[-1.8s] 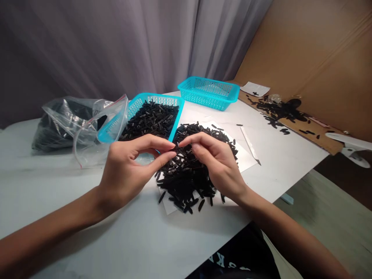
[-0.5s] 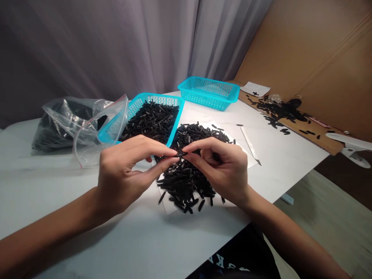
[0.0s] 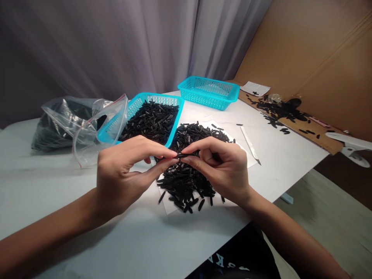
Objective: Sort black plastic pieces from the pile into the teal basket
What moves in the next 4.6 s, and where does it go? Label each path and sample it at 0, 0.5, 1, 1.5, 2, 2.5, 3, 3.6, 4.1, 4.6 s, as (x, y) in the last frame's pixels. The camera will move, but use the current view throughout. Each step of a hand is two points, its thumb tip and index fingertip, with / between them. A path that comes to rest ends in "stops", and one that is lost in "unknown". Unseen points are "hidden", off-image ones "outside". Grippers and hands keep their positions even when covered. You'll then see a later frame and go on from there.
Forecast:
left hand: (177, 156)/(176, 159) (177, 156)/(175, 157) (176, 161)/(180, 157) (174, 157)/(176, 156) (175, 155)/(174, 154) (176, 156)/(174, 154) (174, 184)/(180, 177) (175, 164)/(177, 165) (178, 159)/(177, 159) (179, 162)/(178, 162)
right hand: (182, 157)/(183, 153) (181, 156)/(184, 153) (180, 165)/(171, 149) (178, 159)/(173, 151) (181, 153)/(179, 152) (185, 152)/(182, 150) (186, 155)/(183, 153) (179, 165)/(177, 164) (182, 159)/(183, 159) (184, 161)/(184, 161)

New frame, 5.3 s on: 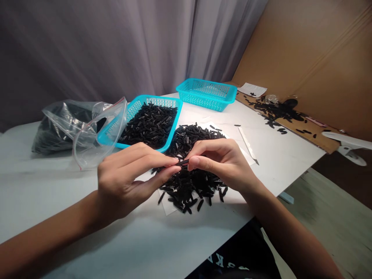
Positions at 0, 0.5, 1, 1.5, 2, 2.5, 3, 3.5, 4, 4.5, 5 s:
black plastic piece: hidden hidden (173, 162) (175, 156) (176, 156) (238, 113) (229, 119) stops
black plastic piece: hidden hidden hidden hidden hidden hidden (178, 157) (178, 157) (180, 159) (178, 160) (158, 136)
left hand: (178, 165)/(178, 165) (170, 165)/(171, 159) (172, 167)/(171, 164) (170, 160)/(173, 160) (170, 160)/(173, 158) (173, 160)/(173, 157) (174, 162)/(177, 158) (172, 159)/(173, 158) (173, 160)/(175, 161) (175, 161)/(176, 161) (156, 139)/(154, 138)
right hand: (185, 159)/(189, 169) (181, 173)/(178, 170) (179, 164)/(177, 163) (184, 156)/(178, 153) (180, 158)/(179, 155) (215, 116)/(214, 114) (179, 156)/(184, 149) (179, 162)/(183, 155) (179, 163)/(181, 159) (180, 163)/(182, 161) (199, 140)/(196, 136)

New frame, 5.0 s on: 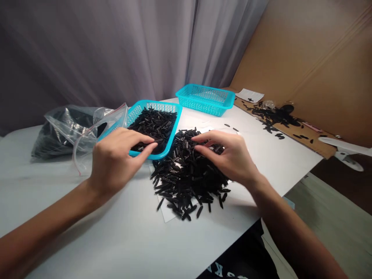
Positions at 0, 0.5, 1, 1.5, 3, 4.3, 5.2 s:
left hand: (156, 145)/(155, 143) (175, 185)/(183, 182) (175, 188)/(185, 186) (183, 194)/(190, 187) (198, 136)/(196, 134) (193, 132)/(193, 131) (189, 128)/(191, 129)
right hand: (199, 145)/(196, 141) (224, 125)/(224, 122) (245, 129)/(244, 124) (218, 150)/(210, 136) (197, 134)/(200, 135) (199, 132)/(196, 134) (200, 125)/(197, 137)

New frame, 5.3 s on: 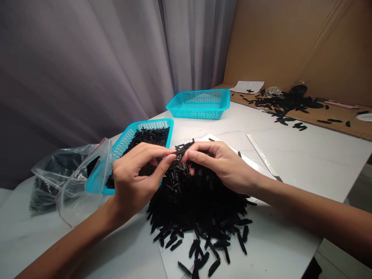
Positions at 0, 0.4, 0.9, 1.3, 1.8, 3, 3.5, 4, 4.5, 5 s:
black plastic piece: (180, 153) (166, 138) hidden hidden hidden hidden hidden hidden hidden hidden
left hand: (172, 155)/(174, 156) (159, 146)/(164, 140) (194, 177)/(191, 154) (186, 165)/(179, 152) (181, 163)/(173, 152) (178, 161)/(176, 161) (178, 162)/(179, 162) (161, 146)/(158, 139) (178, 163)/(180, 164) (177, 161)/(180, 164)
right hand: (184, 151)/(185, 165) (182, 153)/(184, 164) (180, 170)/(180, 175) (185, 154)/(180, 156) (184, 161)/(186, 162) (186, 160)/(186, 162) (186, 158)/(188, 166) (184, 156)/(179, 159) (183, 159)/(178, 159) (185, 162)/(183, 161)

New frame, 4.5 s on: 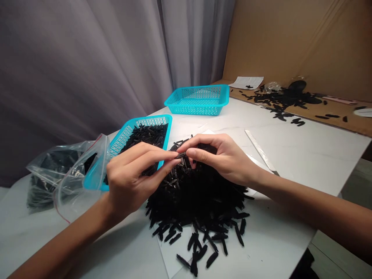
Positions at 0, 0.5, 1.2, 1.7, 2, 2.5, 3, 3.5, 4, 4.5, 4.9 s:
black plastic piece: (181, 156) (181, 154) (182, 154) (182, 154) (181, 154) (176, 149) hidden hidden hidden hidden hidden
left hand: (176, 158)/(178, 159) (176, 156)/(178, 159) (174, 156)/(177, 159) (172, 156)/(176, 158) (176, 156)/(177, 155) (166, 150)/(166, 148) (191, 172)/(186, 169) (178, 156)/(179, 158) (178, 156)/(178, 155) (176, 154)/(177, 157) (179, 158)/(178, 160)
right hand: (181, 154)/(176, 155) (183, 156)/(181, 156) (183, 157)/(183, 158) (183, 156)/(182, 157) (183, 154)/(187, 162) (182, 151)/(185, 160) (177, 157)/(168, 166) (182, 151)/(184, 160) (183, 151)/(184, 157) (182, 152)/(187, 160) (182, 149)/(194, 165)

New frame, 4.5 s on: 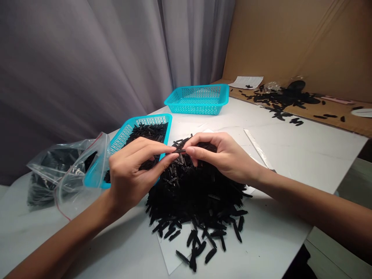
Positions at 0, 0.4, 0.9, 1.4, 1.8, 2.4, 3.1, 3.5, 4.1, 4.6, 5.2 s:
left hand: (176, 153)/(177, 155) (179, 156)/(178, 159) (143, 129)/(143, 118) (184, 173)/(189, 174) (169, 166)/(177, 168) (176, 165)/(174, 166) (176, 160)/(176, 159) (177, 157)/(177, 156) (141, 130)/(139, 115) (188, 168)/(187, 167) (178, 153)/(177, 152)
right hand: (182, 150)/(187, 158) (183, 148)/(194, 163) (182, 151)/(173, 153) (181, 192)/(180, 188) (182, 159)/(182, 164) (183, 157)/(186, 160) (184, 158)/(189, 157) (183, 154)/(196, 164) (185, 138)/(189, 152) (175, 150)/(183, 162) (181, 150)/(183, 155)

